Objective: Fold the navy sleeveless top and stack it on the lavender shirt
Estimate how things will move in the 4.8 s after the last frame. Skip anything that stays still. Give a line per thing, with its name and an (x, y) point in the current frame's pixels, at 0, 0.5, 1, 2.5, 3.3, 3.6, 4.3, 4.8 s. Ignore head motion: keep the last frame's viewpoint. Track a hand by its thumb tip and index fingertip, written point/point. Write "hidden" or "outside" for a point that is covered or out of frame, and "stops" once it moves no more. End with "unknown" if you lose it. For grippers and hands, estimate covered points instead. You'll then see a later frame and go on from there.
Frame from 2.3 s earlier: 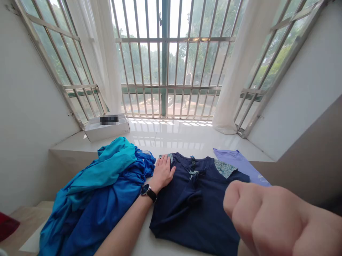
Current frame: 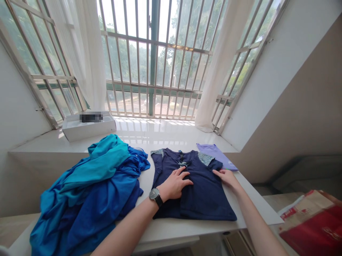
left hand: (181, 190)/(193, 184) (182, 190)/(193, 184) (182, 190)/(193, 183) (182, 191)/(193, 182) (183, 191)/(193, 182) (183, 191)/(193, 182) (184, 192)/(193, 180) (184, 192)/(190, 170)

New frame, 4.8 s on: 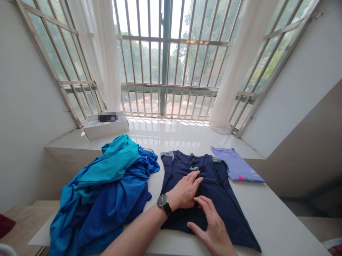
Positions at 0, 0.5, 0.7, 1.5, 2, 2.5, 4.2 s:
navy sleeveless top: (205, 195) (206, 195) (206, 195) (201, 196) (207, 201) (208, 201) (216, 249)
left hand: (196, 202)/(204, 178) (196, 189)/(196, 175) (196, 187)/(195, 181) (187, 168)/(188, 167) (190, 195)/(189, 174) (194, 196)/(188, 185) outside
right hand: (192, 223)/(194, 199) (197, 215)/(196, 216) (213, 206)/(210, 204) (236, 206)/(233, 202) (274, 211)/(267, 207) (276, 215)/(267, 209) outside

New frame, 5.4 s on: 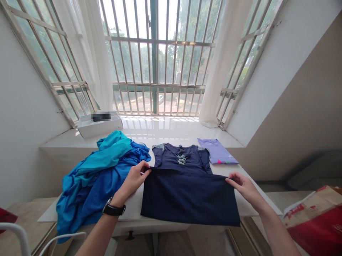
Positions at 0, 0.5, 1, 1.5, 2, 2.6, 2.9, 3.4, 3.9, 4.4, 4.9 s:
left hand: (150, 169)/(149, 169) (151, 163)/(152, 164) (151, 162)/(150, 164) (153, 164)/(151, 163) (152, 165)/(152, 165) (151, 164)/(151, 164) (151, 164)/(151, 164) (156, 168)/(153, 164) (157, 174)/(152, 172) (153, 174)/(150, 176) (150, 173)/(150, 172)
right hand: (225, 179)/(228, 179) (220, 170)/(220, 171) (219, 169)/(220, 170) (219, 169)/(220, 170) (218, 171)/(220, 171) (219, 171)/(220, 171) (219, 171)/(221, 171) (216, 171)/(218, 172) (212, 178)/(216, 176) (218, 181)/(220, 178) (220, 181)/(222, 176)

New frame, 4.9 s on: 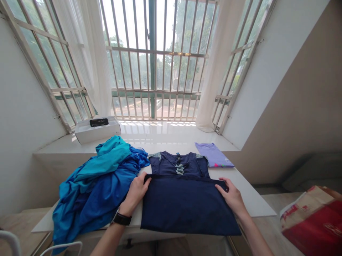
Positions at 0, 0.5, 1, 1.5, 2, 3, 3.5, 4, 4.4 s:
left hand: (149, 178)/(148, 178) (152, 191)/(153, 179) (153, 198)/(152, 185) (151, 209)/(151, 204) (153, 216)/(152, 208) (146, 213)/(147, 204) (145, 213)/(147, 206) (149, 214)/(149, 206) (148, 214)/(149, 206)
right hand: (217, 185)/(219, 180) (187, 174)/(185, 169) (155, 178)/(158, 179) (164, 182)/(159, 173) (163, 178)/(160, 175) (154, 181)/(153, 174) (156, 177)/(155, 175) (159, 177)/(158, 173) (155, 179)/(156, 178)

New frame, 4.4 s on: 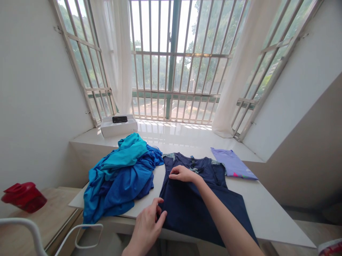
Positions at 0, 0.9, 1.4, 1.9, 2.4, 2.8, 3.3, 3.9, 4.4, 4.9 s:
navy sleeveless top: (200, 200) (200, 199) (200, 199) (201, 196) (199, 197) (196, 194) (196, 192) (197, 192) (196, 193) (196, 195)
left hand: (162, 210)/(163, 203) (160, 213)/(160, 206) (158, 210)/(160, 206) (185, 195)/(188, 192) (214, 189)/(211, 184) (218, 190)/(214, 184) (232, 201)/(225, 196) (235, 190)/(226, 190) (235, 191)/(233, 193) (234, 189)/(233, 188)
right hand: (170, 178)/(170, 177) (166, 176)/(166, 175) (166, 176)/(166, 170) (229, 186)/(228, 186) (226, 191)/(228, 192) (225, 191)/(227, 193) (233, 195)/(228, 193) (251, 229)/(251, 229) (246, 226)/(246, 222) (238, 229)/(241, 224)

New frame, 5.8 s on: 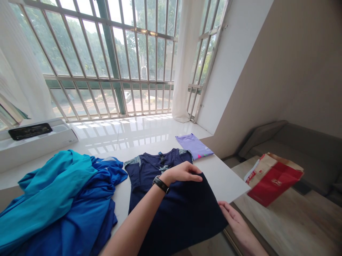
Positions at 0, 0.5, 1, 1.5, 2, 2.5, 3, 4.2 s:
left hand: (204, 181)/(203, 180) (203, 179)/(201, 181) (201, 176)/(197, 179) (198, 176)/(198, 175) (190, 167)/(187, 165) (138, 184)/(134, 188) (138, 191)/(137, 189) (129, 201)/(126, 209)
right hand: (220, 203)/(213, 205) (222, 211)/(220, 213) (222, 215)/(218, 213) (218, 215)/(216, 219) (217, 194)/(216, 195) (195, 173)/(194, 173) stops

